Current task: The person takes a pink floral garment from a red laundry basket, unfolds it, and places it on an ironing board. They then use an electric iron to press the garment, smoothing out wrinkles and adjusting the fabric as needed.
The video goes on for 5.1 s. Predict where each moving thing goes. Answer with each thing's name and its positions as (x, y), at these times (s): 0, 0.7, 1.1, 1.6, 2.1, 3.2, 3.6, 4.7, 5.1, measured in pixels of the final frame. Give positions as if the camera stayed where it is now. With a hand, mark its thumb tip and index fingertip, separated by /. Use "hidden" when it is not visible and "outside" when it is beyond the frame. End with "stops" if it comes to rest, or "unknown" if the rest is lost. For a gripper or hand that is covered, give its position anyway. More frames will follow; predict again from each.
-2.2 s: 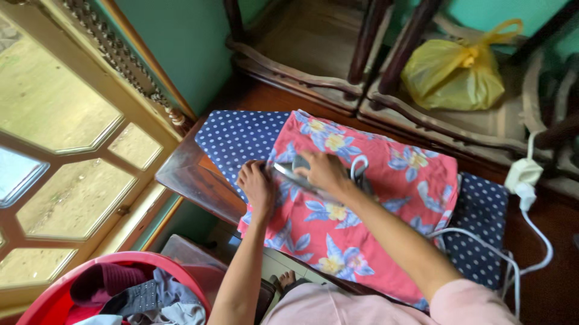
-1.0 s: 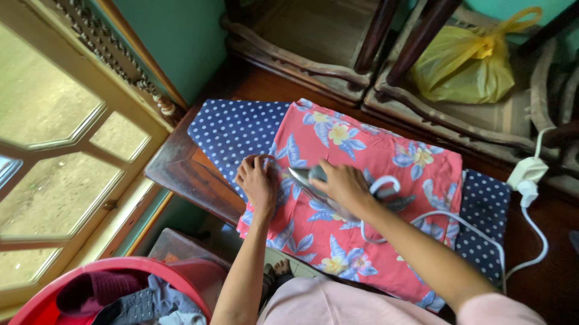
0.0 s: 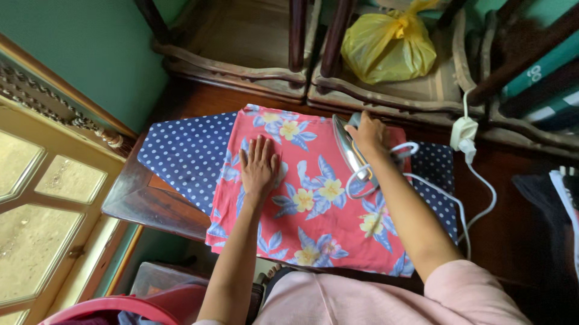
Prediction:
pink floral garment: (312, 188) (312, 188) (312, 188) (325, 192) (315, 172) (321, 174) (325, 180) (326, 173) (328, 178)
gray electric iron: (360, 147) (402, 160) (411, 199) (451, 194) stops
left hand: (275, 156)/(266, 139) (276, 155)/(271, 140) (282, 164)/(277, 147) (284, 164)/(278, 145) (285, 128)/(279, 112) (326, 215)/(326, 197) (313, 218)/(328, 203) (309, 206)/(311, 191) (306, 205)/(306, 197)
right hand: (346, 126)/(364, 116) (390, 138)/(411, 131) (398, 176)/(419, 171) (371, 179)/(381, 161) (361, 142)/(373, 125) (401, 212)/(400, 205) (419, 206)/(423, 207) (384, 213)/(386, 200) (395, 204)/(397, 203)

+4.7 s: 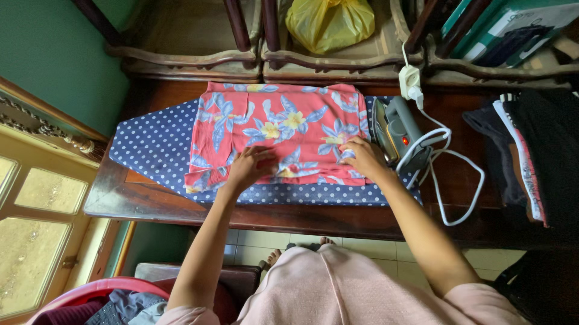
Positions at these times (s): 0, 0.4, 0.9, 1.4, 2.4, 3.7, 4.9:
pink floral garment: (280, 135) (279, 137) (277, 141) (282, 153) (278, 138) stops
gray electric iron: (399, 135) (399, 135) (399, 135) (399, 135) (399, 135) (257, 159) (246, 132)
left hand: (272, 169)/(271, 155) (267, 166)/(265, 159) (263, 185)/(264, 183) (245, 140)/(240, 129) (239, 99)/(224, 86) (194, 157)/(184, 157) (188, 129)/(188, 129)
right hand: (343, 163)/(343, 151) (347, 149)/(349, 148) (364, 164)/(361, 163) (336, 135)/(336, 125) (324, 103)/(329, 88) (240, 158)/(245, 145) (236, 137)/(237, 127)

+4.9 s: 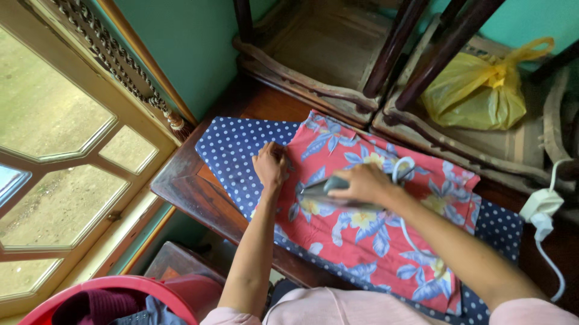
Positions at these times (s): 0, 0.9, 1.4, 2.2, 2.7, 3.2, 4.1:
gray electric iron: (346, 192) (314, 198) (302, 246) (424, 259) (432, 283) (419, 254) (351, 247)
left hand: (283, 151)/(282, 150) (253, 215)/(245, 212) (235, 211)/(228, 204) (304, 210)/(300, 189) (325, 183)/(324, 163) (328, 173)/(326, 153) (254, 202)/(243, 202)
right hand: (333, 193)/(337, 179) (292, 189)/(303, 177) (276, 244)/(289, 222) (409, 236)/(428, 226) (419, 264)/(435, 254) (402, 244)/(412, 232) (332, 240)/(346, 225)

